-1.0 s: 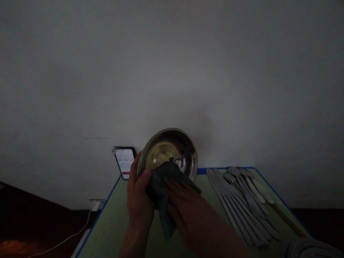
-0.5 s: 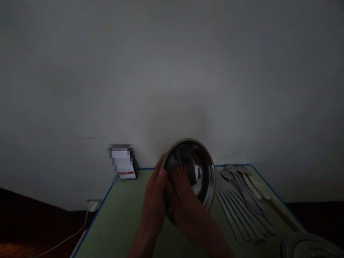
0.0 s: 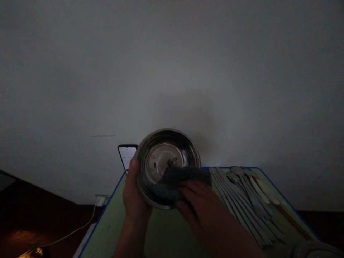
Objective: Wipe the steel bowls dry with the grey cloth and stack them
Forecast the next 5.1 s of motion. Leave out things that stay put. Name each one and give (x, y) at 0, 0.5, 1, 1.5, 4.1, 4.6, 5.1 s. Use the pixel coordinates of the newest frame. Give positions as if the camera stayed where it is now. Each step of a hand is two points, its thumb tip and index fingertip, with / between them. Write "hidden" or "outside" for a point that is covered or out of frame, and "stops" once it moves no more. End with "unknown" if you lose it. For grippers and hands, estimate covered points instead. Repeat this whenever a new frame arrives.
round steel bowl: (168, 168) (195, 183) (175, 167) (171, 176) (179, 166) (164, 169) (177, 174)
grey cloth: (177, 182) (191, 167) (175, 185) (208, 204) (195, 178) (192, 162) (206, 160)
left hand: (133, 158)/(143, 153) (168, 165)/(172, 153) (145, 157)/(159, 157) (136, 158)/(159, 156) (168, 175)/(159, 161) (140, 172)/(141, 170) (154, 189)/(149, 164)
right hand: (179, 201)/(170, 193) (174, 190)/(170, 163) (177, 206)/(158, 188) (202, 207)/(184, 194) (192, 200)/(177, 199) (200, 190)/(190, 173) (204, 165)/(216, 145)

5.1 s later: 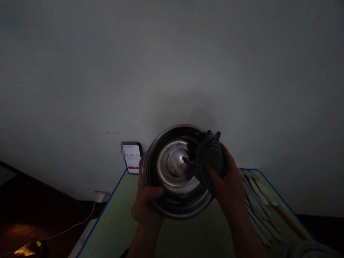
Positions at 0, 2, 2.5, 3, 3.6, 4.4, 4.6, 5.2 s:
round steel bowl: (180, 171) (185, 184) (203, 235) (203, 213) (201, 230) (198, 185) (196, 206) (198, 187)
grey cloth: (208, 159) (232, 202) (243, 209) (237, 199) (240, 205) (227, 187) (232, 196) (224, 185)
right hand: (206, 163)/(218, 145) (225, 187)/(232, 181) (230, 194)/(247, 191) (229, 185)/(240, 180) (229, 193)/(240, 189) (228, 175)/(233, 168) (220, 184)/(228, 178) (231, 175)/(233, 170)

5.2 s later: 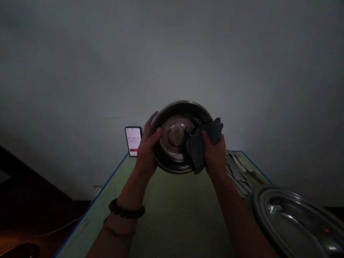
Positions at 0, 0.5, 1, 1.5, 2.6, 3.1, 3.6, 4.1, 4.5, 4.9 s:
round steel bowl: (181, 137) (170, 178) (176, 146) (175, 172) (176, 163) (175, 153) (175, 152) (176, 160) (181, 140) (178, 146)
grey cloth: (202, 143) (188, 155) (201, 143) (191, 153) (197, 149) (197, 151) (197, 146) (196, 153) (195, 147) (197, 148)
left hand: (163, 128)/(161, 114) (174, 147)/(177, 139) (155, 126)/(168, 130) (170, 148)/(176, 144) (166, 140)/(174, 146) (158, 138)/(163, 144) (161, 133)/(170, 137) (163, 142)/(164, 146) (163, 138)/(165, 137) (161, 137)/(165, 140)
right hand: (204, 131)/(209, 134) (181, 152)/(189, 149) (198, 133)/(204, 135) (186, 148)/(194, 147) (191, 142)/(199, 142) (192, 144)/(198, 142) (194, 138)/(201, 141) (192, 144)/(199, 145) (199, 140)/(202, 144) (196, 140)/(203, 141)

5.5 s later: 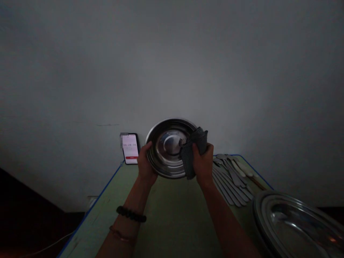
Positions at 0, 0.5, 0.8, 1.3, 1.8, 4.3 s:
round steel bowl: (173, 148) (174, 166) (176, 149) (176, 162) (174, 156) (168, 139)
left hand: (152, 141)/(157, 140) (159, 149)/(163, 151) (158, 142)/(163, 144) (161, 145)/(166, 147) (157, 145)/(161, 148) (151, 144)/(155, 143)
right hand: (195, 143)/(201, 144) (191, 146)/(198, 145) (191, 147)/(197, 148) (191, 145)/(199, 146) (189, 149)/(195, 149) (191, 139)/(195, 143)

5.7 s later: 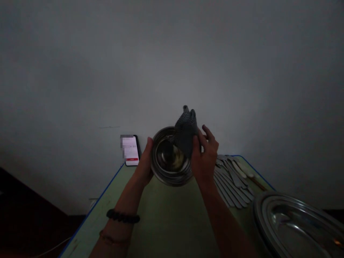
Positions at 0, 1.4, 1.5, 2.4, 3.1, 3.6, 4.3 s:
round steel bowl: (173, 156) (164, 152) (164, 153) (191, 161) (175, 154) (173, 152) (183, 159)
grey cloth: (186, 130) (189, 145) (186, 147) (178, 137) (182, 152) (159, 153) (174, 144)
left hand: (151, 138)/(167, 141) (144, 138)/(155, 139) (144, 137)/(156, 140) (166, 142)/(180, 141) (164, 140)/(164, 131) (150, 138)/(162, 139) (161, 141)/(172, 139)
right hand: (196, 138)/(194, 127) (205, 137)/(198, 135) (196, 138)/(193, 136) (168, 145)/(175, 134) (175, 166)/(174, 155) (156, 164)/(143, 166) (167, 152)/(161, 142)

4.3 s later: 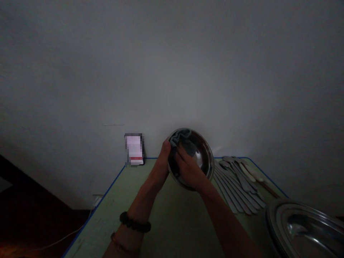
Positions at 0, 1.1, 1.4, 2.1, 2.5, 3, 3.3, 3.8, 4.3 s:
round steel bowl: (191, 159) (182, 156) (167, 146) (178, 171) (188, 180) (185, 195) (185, 195) (181, 176) (191, 133)
grey cloth: (181, 143) (165, 150) (161, 165) (188, 149) (199, 169) (191, 183) (191, 182) (191, 150) (203, 142)
left hand: (169, 140)/(179, 138) (158, 136)/(172, 137) (150, 134)/(157, 130) unknown
right hand: (174, 151)/(167, 141) (163, 160)/(153, 153) (169, 174)/(160, 178) (191, 145)/(191, 142) (199, 161)/(199, 159) (193, 173)/(192, 171) (191, 174)/(190, 171) (189, 151)/(190, 147) (199, 140)/(199, 140)

